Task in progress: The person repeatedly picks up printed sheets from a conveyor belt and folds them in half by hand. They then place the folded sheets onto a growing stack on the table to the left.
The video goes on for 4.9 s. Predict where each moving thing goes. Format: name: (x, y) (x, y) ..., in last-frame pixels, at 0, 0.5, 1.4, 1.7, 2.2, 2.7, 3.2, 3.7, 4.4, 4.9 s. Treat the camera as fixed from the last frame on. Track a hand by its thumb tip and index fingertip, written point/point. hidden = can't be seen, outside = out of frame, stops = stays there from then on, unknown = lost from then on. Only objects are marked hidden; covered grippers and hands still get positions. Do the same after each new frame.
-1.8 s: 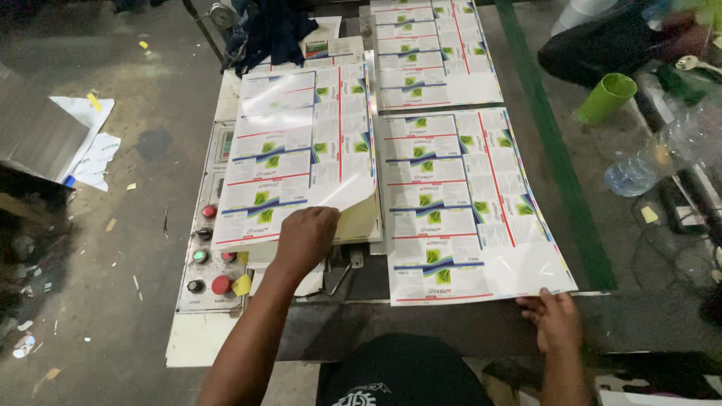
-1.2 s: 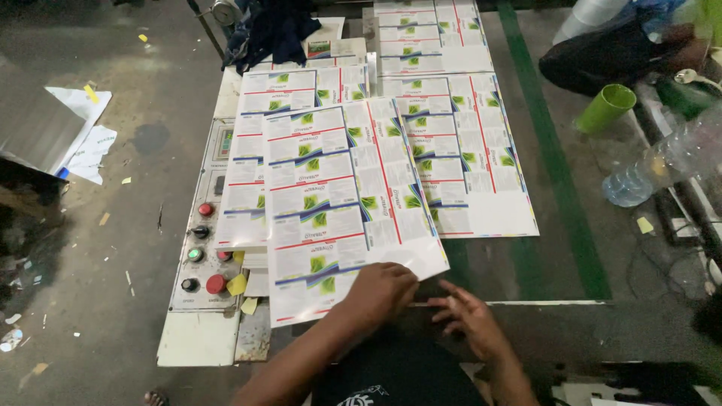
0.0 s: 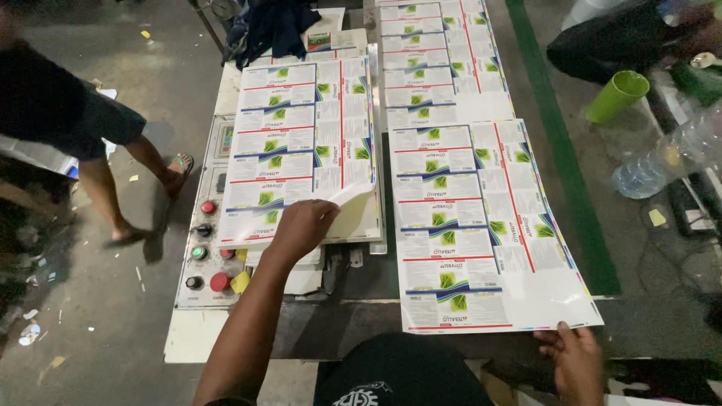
printed label sheet: (479, 220) (464, 189) (436, 47) (436, 47) (436, 47) (436, 47) (436, 47) (436, 47) hidden hidden
printed label sheet: (302, 147) (303, 169) (404, 250) (465, 226) (488, 231) (466, 196) (458, 137) stops
printed label sheet: hidden hidden (287, 154) (287, 154) (299, 148) (293, 149) (287, 146) (348, 188) (470, 216) (466, 179)
printed label sheet: hidden hidden hidden hidden hidden hidden hidden (251, 160) (251, 160) (291, 155)
left hand: (337, 216)/(336, 213) (350, 234)/(350, 233) (379, 250)/(381, 243) (352, 244)/(339, 209) (328, 211)/(328, 209) (322, 199)/(314, 200) (290, 189)/(284, 188) (417, 282)/(420, 263) (345, 259)/(337, 229) (331, 235)/(325, 235)
right hand: (561, 322)/(557, 316) (535, 273)/(531, 271) (507, 287)/(499, 282) (552, 304)/(549, 301) (570, 326)/(566, 320) (540, 266)/(537, 265) (517, 274)/(519, 262) (436, 272)/(424, 262) (547, 308)/(548, 300) (534, 258)/(533, 253)

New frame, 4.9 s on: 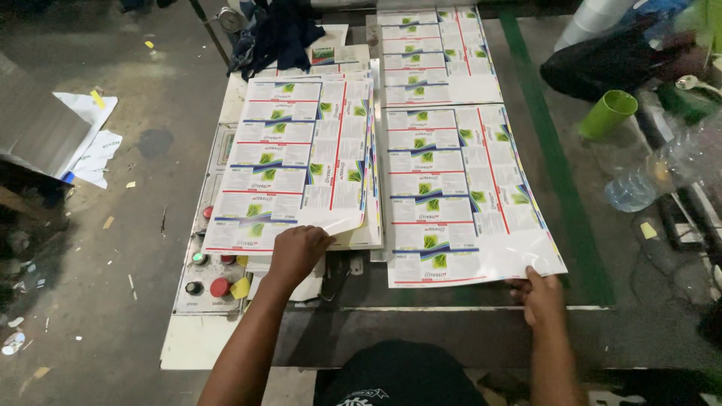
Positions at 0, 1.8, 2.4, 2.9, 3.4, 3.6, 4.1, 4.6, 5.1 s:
printed label sheet: (463, 189) (439, 34) (439, 34) (439, 34) (439, 34) hidden hidden hidden hidden
printed label sheet: (296, 160) (441, 204) (486, 186) (483, 26) stops
printed label sheet: hidden (285, 170) (311, 168) (322, 175) (395, 197) (429, 210) (490, 210) (476, 172) (476, 32)
printed label sheet: hidden hidden hidden hidden (288, 160) (288, 160) (314, 157) (310, 157) (305, 150)
left hand: (331, 241)/(324, 241) (366, 273)/(352, 240) (336, 247)/(334, 244) (344, 256)/(345, 244) (415, 287)/(415, 267) (372, 254)/(370, 234) (342, 243)/(338, 235) (328, 216)/(323, 215) (326, 208)/(316, 210)
right hand: (529, 267)/(528, 263) (558, 307)/(555, 298) (544, 288)/(537, 283) (516, 233)/(514, 227) (452, 275)/(446, 270) (501, 280)/(496, 277) (545, 304)/(542, 301) (524, 256)/(526, 251) (511, 277)/(511, 265)

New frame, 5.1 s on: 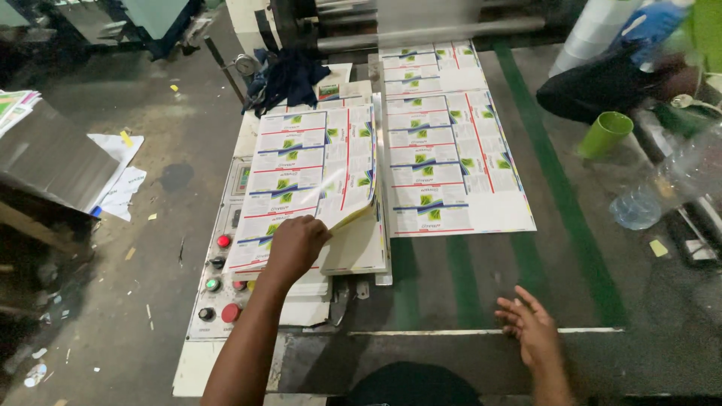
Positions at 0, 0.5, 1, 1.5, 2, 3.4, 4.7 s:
printed label sheet: (308, 183) (325, 195) (409, 226) (470, 206) (443, 82) stops
printed label sheet: hidden hidden (296, 192) (312, 189) (311, 185) (479, 239) (461, 137)
printed label sheet: hidden hidden hidden hidden hidden (320, 185) (382, 230)
left hand: (329, 236)/(320, 238) (357, 242)/(355, 244) (394, 291)/(396, 279) (334, 272)/(338, 262) (324, 250)/(324, 245) (339, 266)/(340, 263) (421, 313)/(418, 294)
right hand: (517, 301)/(518, 289) (453, 295)/(446, 281) (491, 304)/(489, 300) (545, 297)/(541, 294) (523, 263)/(525, 256) (556, 331)/(553, 328) (478, 304)/(474, 300)

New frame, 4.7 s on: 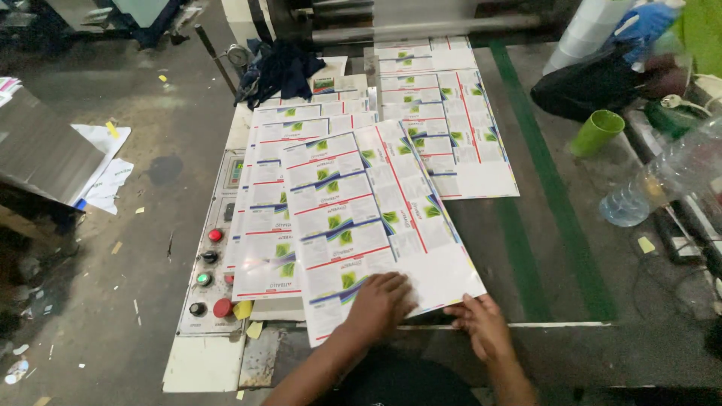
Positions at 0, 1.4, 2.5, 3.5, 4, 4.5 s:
printed label sheet: (372, 223) (409, 86) stops
printed label sheet: (269, 201) (308, 199) (453, 237) (452, 192) (424, 83) (424, 83)
printed label sheet: hidden hidden (302, 179) (300, 183) (356, 226) (435, 224)
left hand: (411, 305)/(408, 287) (336, 272)/(334, 266) (345, 271)/(336, 247) (327, 249)/(327, 247) (425, 319)/(419, 311) (358, 263)/(348, 243)
right hand: (467, 296)/(462, 292) (524, 283)/(527, 274) (541, 323)/(537, 319) (517, 276)/(514, 272) (442, 307)/(435, 305) (524, 318)/(521, 313)

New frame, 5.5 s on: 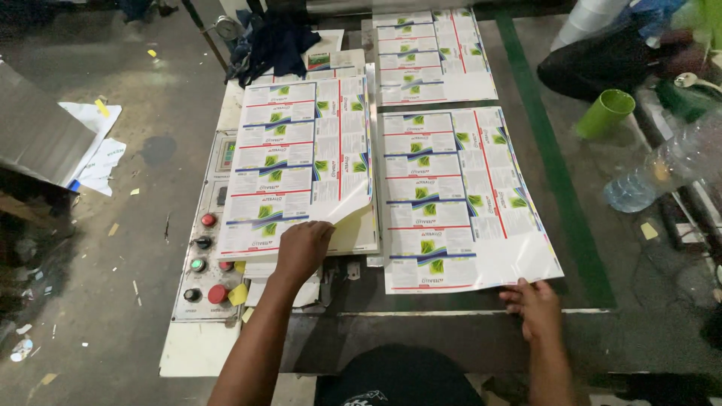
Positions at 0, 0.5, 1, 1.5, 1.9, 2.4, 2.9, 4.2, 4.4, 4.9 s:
printed label sheet: (460, 195) (428, 69) (428, 69) (428, 69) (428, 69) (428, 69) (428, 69) hidden hidden hidden
printed label sheet: (299, 161) (292, 171) (343, 234) (435, 227) (472, 229) (453, 181) (396, 54) stops
printed label sheet: hidden hidden (295, 165) (295, 165) (295, 165) (297, 164) (290, 158) (461, 204) (454, 188) (427, 45)
left hand: (330, 232)/(329, 231) (339, 249)/(339, 243) (421, 315)/(415, 303) (335, 250)/(322, 231) (316, 252)/(313, 240) (306, 236)/(304, 241) (300, 231)/(299, 226) (317, 250)/(317, 246) (315, 249)/(312, 250) (309, 243)/(308, 244)
right hand: (522, 279)/(518, 278) (496, 276)/(496, 264) (447, 295)/(439, 292) (528, 304)/(523, 299) (564, 322)/(559, 314) (526, 254)/(522, 250) (492, 251)/(492, 242) (523, 284)/(521, 283) (514, 261)/(512, 262) (491, 291)/(489, 283)

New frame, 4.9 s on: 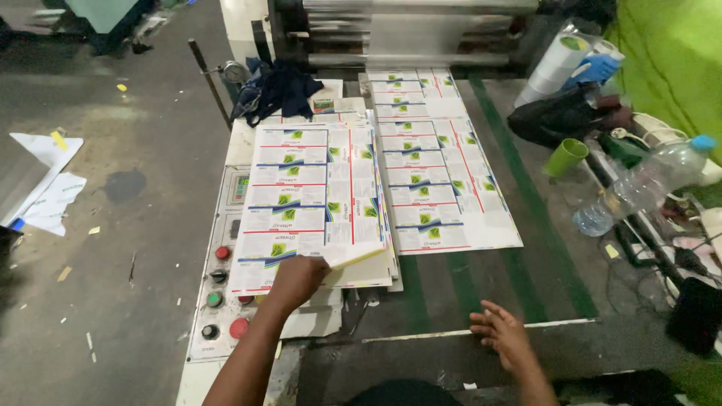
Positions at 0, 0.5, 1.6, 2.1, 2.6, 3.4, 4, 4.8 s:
printed label sheet: (310, 203) (311, 207) (524, 210) (478, 181) (515, 103) stops
printed label sheet: hidden (350, 227) (350, 227) (338, 207) (388, 228) (473, 242) (466, 203) (525, 133)
printed label sheet: hidden hidden hidden hidden (256, 213) (256, 213) (309, 205) (362, 231)
left hand: (325, 272)/(324, 273) (316, 242)/(316, 242) (351, 305)/(343, 283) (342, 296)/(339, 301) (420, 304)/(419, 294) (346, 301)/(340, 281) (336, 283)/(333, 281) (422, 304)/(422, 291)
right hand: (490, 310)/(485, 303) (449, 311)/(441, 303) (504, 297)/(498, 296) (492, 258)/(487, 256) (444, 312)/(433, 304) (547, 323)/(543, 319) (516, 264)/(513, 265) (437, 304)/(425, 302)

